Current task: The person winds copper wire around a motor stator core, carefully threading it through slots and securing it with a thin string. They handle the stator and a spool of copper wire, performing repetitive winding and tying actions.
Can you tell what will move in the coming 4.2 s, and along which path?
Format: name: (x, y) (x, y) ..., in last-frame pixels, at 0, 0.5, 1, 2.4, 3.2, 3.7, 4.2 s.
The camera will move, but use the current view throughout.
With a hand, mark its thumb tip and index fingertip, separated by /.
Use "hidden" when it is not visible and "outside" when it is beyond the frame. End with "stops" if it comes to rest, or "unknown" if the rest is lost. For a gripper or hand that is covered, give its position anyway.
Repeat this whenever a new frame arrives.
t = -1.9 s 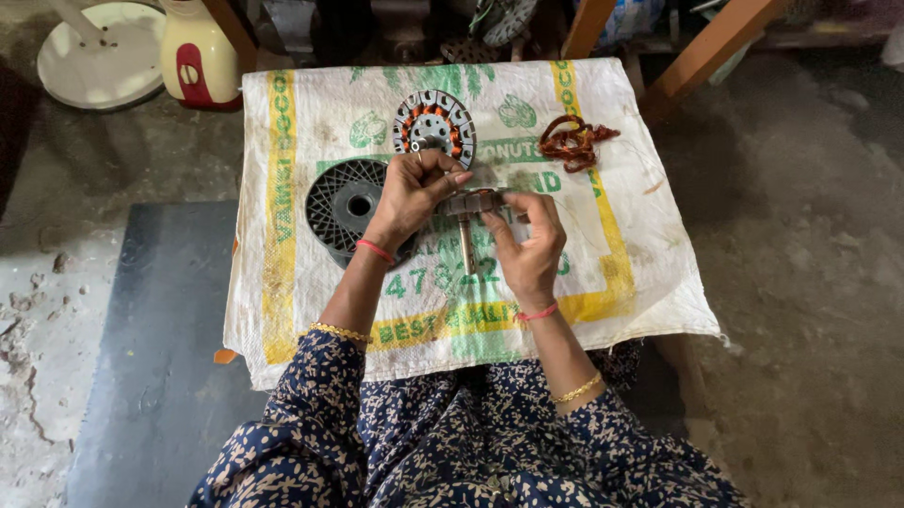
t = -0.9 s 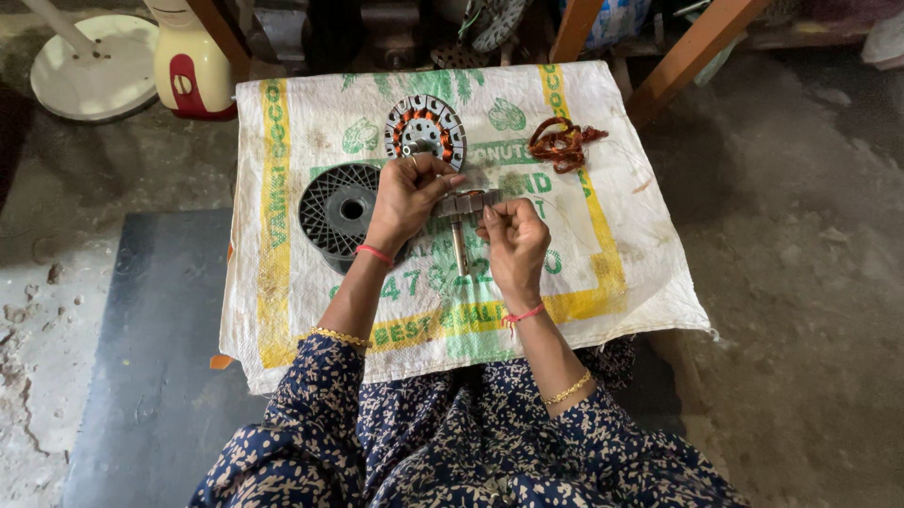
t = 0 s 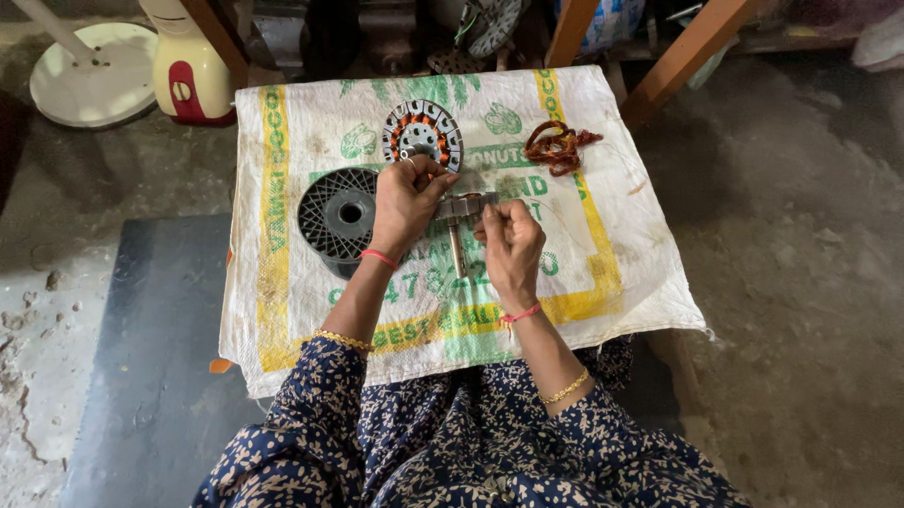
partly wound metal stator with shaft: (459, 206) (457, 205) (441, 212) (451, 208) (455, 208) (454, 207) (447, 212)
thin copper wire strand: (463, 190) (444, 187) (409, 202) (453, 239) (452, 240) (472, 241) (459, 230)
left hand: (451, 176)/(443, 181) (428, 168)/(421, 169) (395, 195)/(384, 197) (449, 256)/(443, 260) (439, 254)/(436, 259) (469, 264)/(465, 267) (457, 239)/(449, 252)
right hand: (487, 208)/(486, 222) (481, 214)/(483, 226) (453, 211)/(456, 194) (479, 220)/(481, 188) (481, 216)/(487, 191) (480, 222)/(476, 192) (479, 223)/(472, 193)

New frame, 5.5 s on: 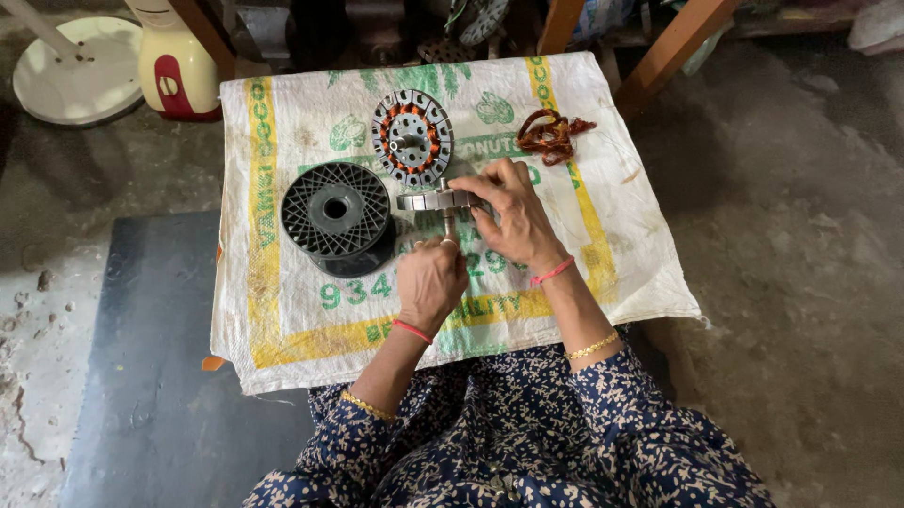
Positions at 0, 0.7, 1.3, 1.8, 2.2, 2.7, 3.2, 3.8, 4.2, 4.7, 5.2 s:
thin copper wire strand: (460, 238) (453, 243) (453, 182) (422, 189) (393, 197) (416, 250) (406, 267) (423, 271) (439, 234) (438, 182) (437, 179)
left hand: (460, 254)/(453, 256) (452, 276)/(454, 283) (447, 173)/(443, 169) (401, 170)/(394, 184) (354, 176)/(354, 192) (398, 257)/(396, 268) (402, 275)/(396, 282) (421, 286)/(413, 289) (434, 239)/(422, 243) (432, 161)/(418, 171) (434, 168)/(423, 167)
right hand: (474, 211)/(456, 184) (461, 269)/(450, 252) (476, 216)/(466, 224) (457, 229)/(451, 226) (460, 237)/(457, 234) (422, 256)/(423, 223) (406, 232)/(405, 218) (420, 247)/(424, 237) (445, 241)/(447, 238) (460, 219)/(463, 229) (456, 221)/(459, 229)

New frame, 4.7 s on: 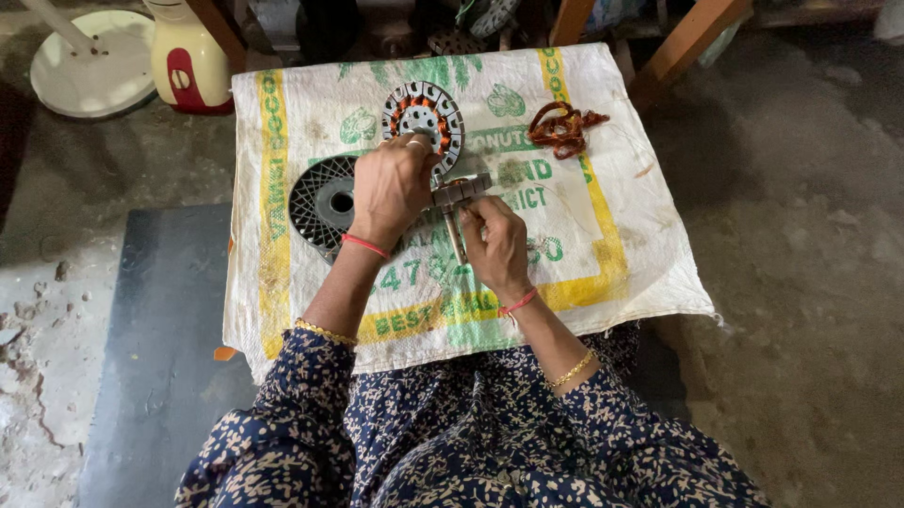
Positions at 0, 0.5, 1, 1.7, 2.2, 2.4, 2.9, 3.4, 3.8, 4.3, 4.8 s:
thin copper wire strand: (442, 172) (441, 169) (423, 169) (424, 228) (415, 215) (417, 222) (440, 237) (439, 231) (455, 202) (448, 172) (422, 175)
left hand: (436, 151)/(422, 161) (439, 158)/(428, 157) (374, 157)/(386, 167) (420, 235)/(411, 244) (416, 216)/(404, 231) (423, 231)/(413, 240) (439, 249)/(430, 252) (438, 241)/(428, 245) (448, 203)/(444, 204) (446, 160)/(434, 162) (407, 165)/(395, 172)
right hand: (464, 209)/(468, 219) (460, 211)/(463, 219) (462, 210)/(464, 226) (423, 243)/(427, 215) (415, 222)/(416, 195) (420, 227)/(417, 202) (442, 220)/(438, 212) (445, 226)/(445, 227) (454, 219)/(454, 231) (461, 210)/(456, 215) (480, 217)/(477, 211)

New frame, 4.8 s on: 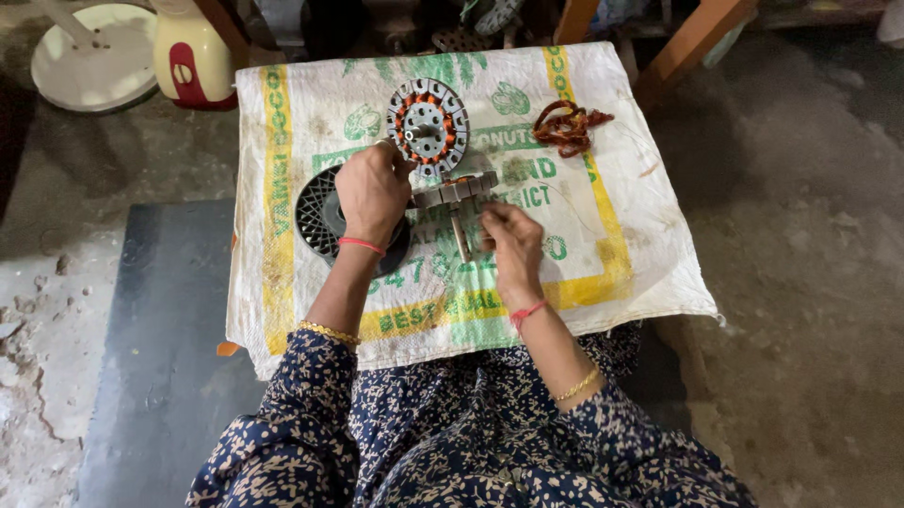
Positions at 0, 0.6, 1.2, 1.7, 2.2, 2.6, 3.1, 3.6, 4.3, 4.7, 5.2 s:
partly wound metal stator with shaft: (455, 190) (463, 190) (481, 192) (466, 226) (459, 225) (464, 222) (464, 222) (472, 219) (474, 210) stops
thin copper wire strand: (427, 171) (439, 170) (453, 178) (465, 255) (459, 262) (466, 272) (455, 272) (334, 237) (357, 182) (349, 167) (463, 241)
left hand: (411, 160)/(399, 167) (429, 161)/(414, 173) (448, 177)/(439, 183) (465, 257)/(460, 269) (459, 267)/(459, 273) (464, 281)/(461, 278) (441, 292)/(435, 294) (318, 160)/(309, 157) (252, 119)/(233, 116) (191, 40)/(215, 55) (355, 249)/(375, 215)
right hand: (485, 213)/(481, 208) (472, 210)/(481, 166) (457, 206)/(457, 197) (475, 241)/(470, 213) (474, 242)/(472, 221) (507, 231)/(505, 205) (466, 256)/(469, 251) (475, 253)/(478, 256) (475, 246)/(475, 249) (476, 245)/(476, 248) (468, 243)/(474, 248)

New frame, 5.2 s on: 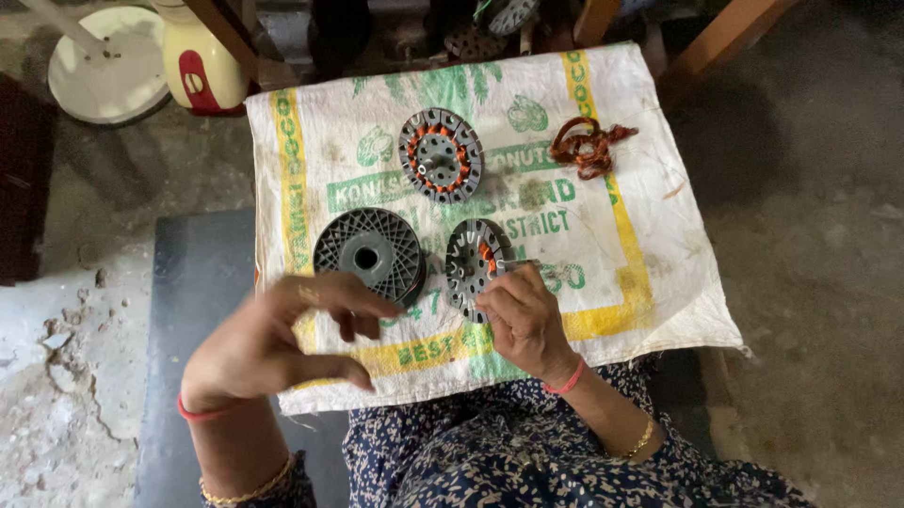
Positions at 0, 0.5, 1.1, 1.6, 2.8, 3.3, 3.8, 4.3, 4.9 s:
left hand: (358, 384)/(378, 340) (85, 308)/(81, 281) (481, 415)/(436, 294) (245, 366)/(238, 289) (473, 297)/(472, 278) (462, 303)/(464, 293) (464, 305)/(463, 300) (461, 338)/(457, 337) (392, 355)/(331, 329)
right hand: (477, 303)/(483, 307) (476, 306)/(480, 309) (480, 301)/(484, 306) (476, 300)/(480, 302) (472, 305)/(473, 290) (467, 310)/(470, 283) (475, 304)/(470, 283) (466, 303)/(468, 294) (462, 295)/(469, 286)

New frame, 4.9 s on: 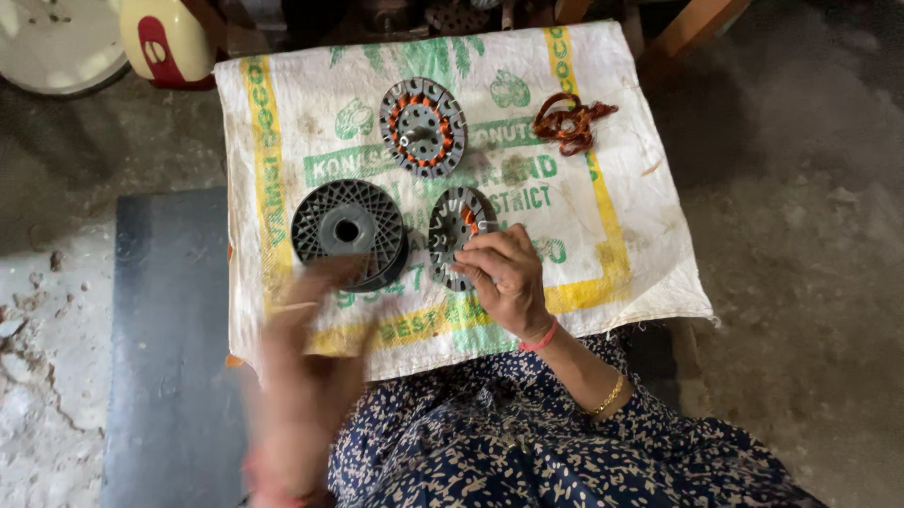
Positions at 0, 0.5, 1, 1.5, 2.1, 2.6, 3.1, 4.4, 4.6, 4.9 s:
thin copper wire strand: (449, 261) (465, 263) (504, 239) (503, 236) (496, 232) (489, 208) (484, 199) (452, 255) (471, 220) (483, 220)
left hand: (392, 310)/(333, 281) (485, 280)/(458, 252) (502, 256)/(501, 227) (477, 240)/(470, 234) (476, 242)/(470, 239) (434, 202)/(440, 212) (439, 168)/(439, 183) (427, 235)/(436, 250) (432, 209)/(444, 217) (462, 211)/(476, 207)
right hand: (454, 265)/(462, 256) (472, 266)/(468, 265) (512, 240)/(507, 237) (532, 211)/(526, 219) (516, 215)/(515, 227) (503, 214)/(503, 223) (507, 211)/(506, 230) (456, 256)/(452, 252) (492, 231)/(486, 236) (511, 214)/(503, 222)

